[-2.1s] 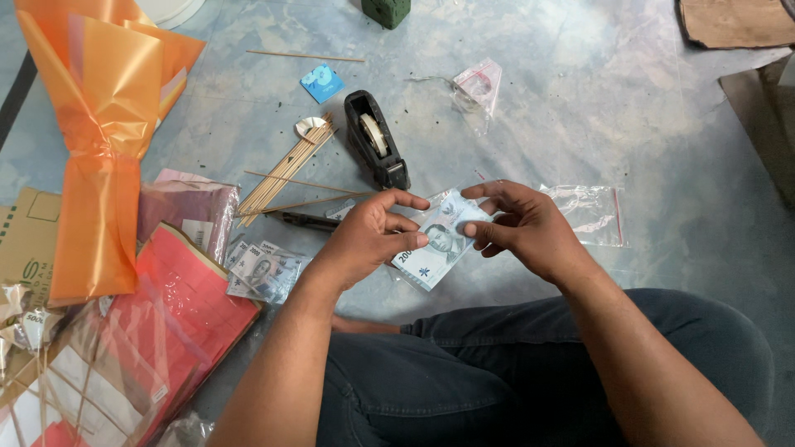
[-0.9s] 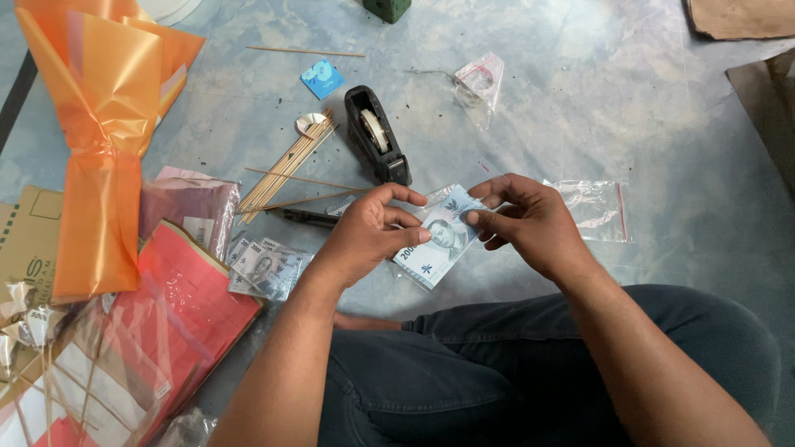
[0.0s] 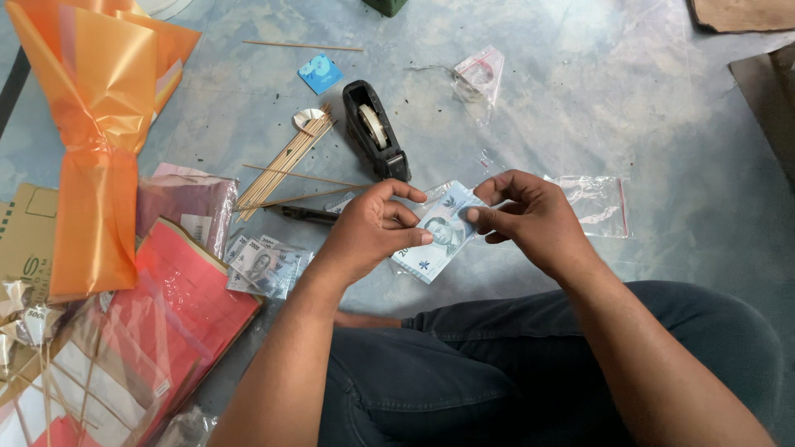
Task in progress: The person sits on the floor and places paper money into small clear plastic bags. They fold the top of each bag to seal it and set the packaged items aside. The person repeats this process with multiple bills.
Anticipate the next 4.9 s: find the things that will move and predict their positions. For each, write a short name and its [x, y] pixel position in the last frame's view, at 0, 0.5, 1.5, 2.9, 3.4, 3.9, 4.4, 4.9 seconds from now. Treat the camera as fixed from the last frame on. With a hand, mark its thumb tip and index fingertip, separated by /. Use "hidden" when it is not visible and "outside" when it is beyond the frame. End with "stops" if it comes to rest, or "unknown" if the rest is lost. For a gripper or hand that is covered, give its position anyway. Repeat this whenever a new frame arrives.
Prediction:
2000 banknote in clear plastic sleeve: [441, 232] [449, 221] [445, 235] [424, 249] [406, 284] [430, 316] [451, 275] [439, 273]
left hand: [428, 241]/[426, 200] [435, 232]/[428, 197] [424, 230]/[432, 228] [424, 214]/[429, 218] [427, 242]/[436, 243] [458, 260]/[456, 249] [446, 241]/[446, 253] [441, 230]/[446, 239]
right hand: [467, 213]/[479, 202] [478, 203]/[492, 196] [452, 217]/[445, 187] [459, 226]/[460, 220] [464, 249]/[457, 250] [476, 257]/[474, 253] [460, 241]/[464, 241] [454, 231]/[452, 232]

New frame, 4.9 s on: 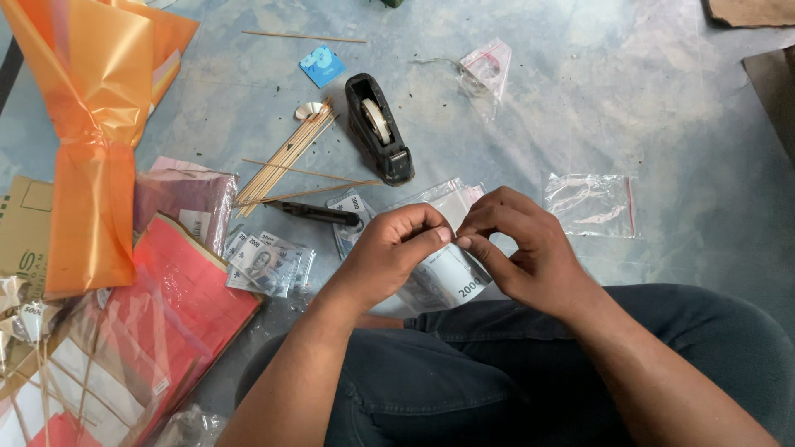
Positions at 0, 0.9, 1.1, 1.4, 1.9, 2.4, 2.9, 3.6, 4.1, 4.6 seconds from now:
2000 banknote in clear plastic sleeve: [445, 276] [385, 217] [381, 214] [380, 215] [379, 211] [382, 211] [385, 209] [402, 199] [458, 256] [479, 277]
left hand: [448, 231]/[452, 241] [363, 173]/[373, 176] [358, 168]/[366, 172] [357, 168]/[364, 171] [356, 170]/[364, 172] [360, 168]/[367, 171] [360, 168]/[370, 168] [362, 159]/[373, 158] [359, 196]/[437, 199] [475, 254]/[479, 252]
right hand: [461, 233]/[459, 234] [460, 230]/[471, 210] [455, 236]/[460, 221] [445, 233]/[454, 240] [445, 235]/[441, 238] [442, 237]/[437, 238] [441, 226]/[431, 215] [487, 234]/[476, 233] [524, 225]/[522, 212] [535, 214]/[537, 183]

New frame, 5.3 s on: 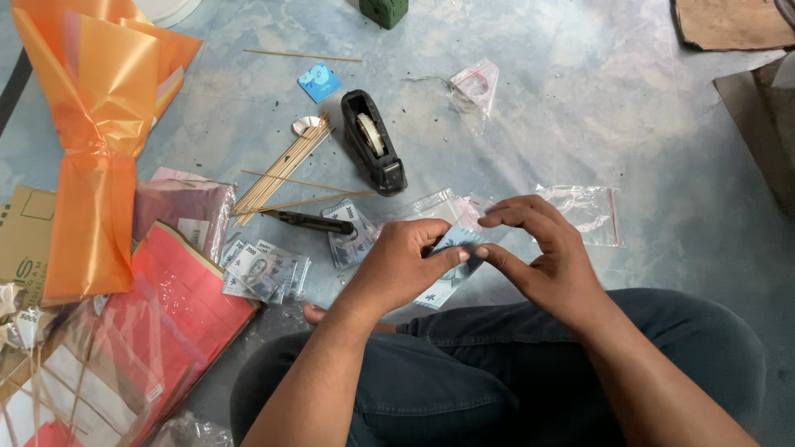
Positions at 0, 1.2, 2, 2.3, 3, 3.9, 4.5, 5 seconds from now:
2000 banknote in clear plastic sleeve: [453, 264] [449, 283] [455, 273] [455, 271] [459, 267] [464, 245] [474, 241] [467, 219]
left hand: [455, 248]/[455, 255] [468, 259]/[475, 250] [472, 270]/[471, 242] [468, 268]/[471, 242] [472, 266]/[475, 240] [458, 252]/[463, 233] [464, 258]/[470, 243] [470, 232]/[466, 219]
right hand: [477, 247]/[483, 221] [473, 270]/[475, 244] [479, 260]/[486, 235] [485, 251]/[491, 244] [483, 247]/[493, 244] [490, 238]/[497, 229] [505, 218]/[520, 188] [494, 231]/[503, 225]

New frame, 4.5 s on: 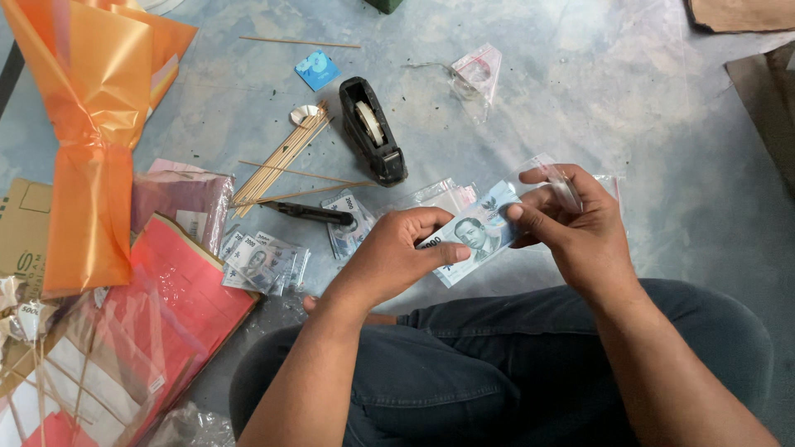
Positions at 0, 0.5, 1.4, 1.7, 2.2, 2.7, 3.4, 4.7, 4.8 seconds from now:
2000 banknote in clear plastic sleeve: [475, 232] [468, 210] [497, 219] [492, 252] [492, 274] [490, 274] [516, 305] [386, 171] [388, 170]
left hand: [465, 250]/[470, 234] [470, 223]/[466, 210] [476, 221]/[481, 204] [474, 229]/[477, 198] [466, 235]/[485, 232] [480, 234]/[474, 209] [486, 290]/[498, 266] [356, 192]/[347, 152] [357, 193]/[348, 154]
right hand: [507, 209]/[522, 177] [496, 222]/[504, 216] [500, 229]/[501, 208] [511, 216]/[515, 198] [527, 234]/[518, 215] [508, 248]/[505, 226] [509, 254]/[502, 253] [406, 146]/[411, 139] [410, 140]/[413, 135]

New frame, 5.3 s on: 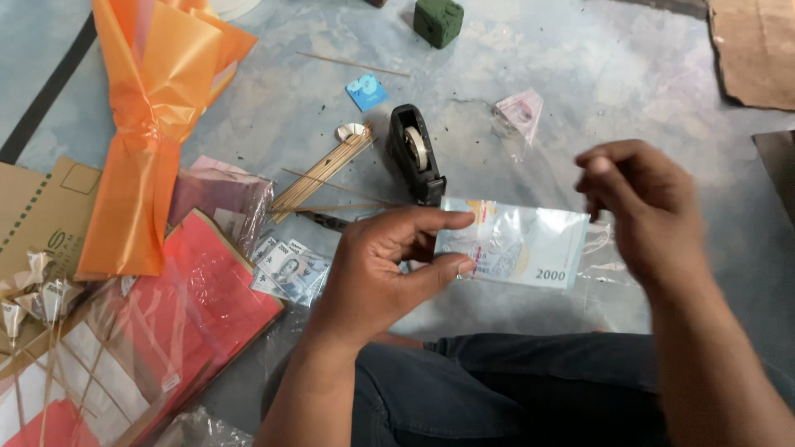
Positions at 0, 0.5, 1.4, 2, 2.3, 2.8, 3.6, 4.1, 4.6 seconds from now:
2000 banknote in clear plastic sleeve: [511, 243] [539, 298] [550, 314] [520, 310] [534, 336] [506, 238] [332, 236] [309, 248] [287, 259]
left hand: [468, 263]/[467, 222] [515, 310]/[522, 265] [519, 314]/[537, 280] [509, 297]/[511, 304] [506, 316]/[501, 336] [494, 251]/[467, 232] [199, 191]/[186, 189] [255, 172]/[245, 170] [408, 272]/[390, 253]
right hand: [591, 162]/[581, 167] [558, 307]/[540, 277] [519, 293]/[536, 306] [508, 299]/[515, 283] [539, 301]/[543, 297] [518, 266]/[521, 261] [350, 245]/[353, 237] [356, 277]/[353, 265] unknown

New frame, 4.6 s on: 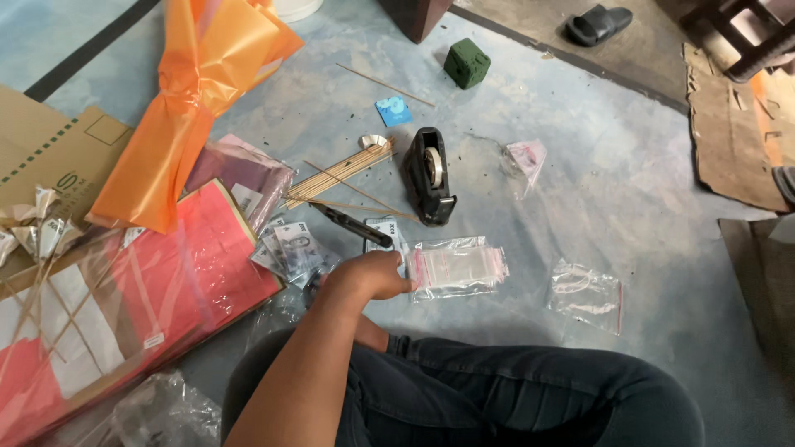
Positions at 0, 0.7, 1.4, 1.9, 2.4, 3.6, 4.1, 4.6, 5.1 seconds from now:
loose 2000 banknote: [388, 237] [388, 237] [388, 237] [388, 237] hidden [385, 253] [423, 264] [549, 277] [539, 305]
empty clear plastic sleeve: [456, 267] [456, 267] [458, 270] [470, 272] [543, 185] [407, 232] [413, 235] [429, 264] [451, 263]
left hand: [414, 280]/[397, 262] [409, 265]/[394, 254] [413, 270]/[396, 257] [413, 269]/[396, 256] [445, 258]/[434, 208] [394, 215]/[403, 205] [405, 225]/[412, 214] [422, 247]/[425, 240] [454, 244]/[460, 236]

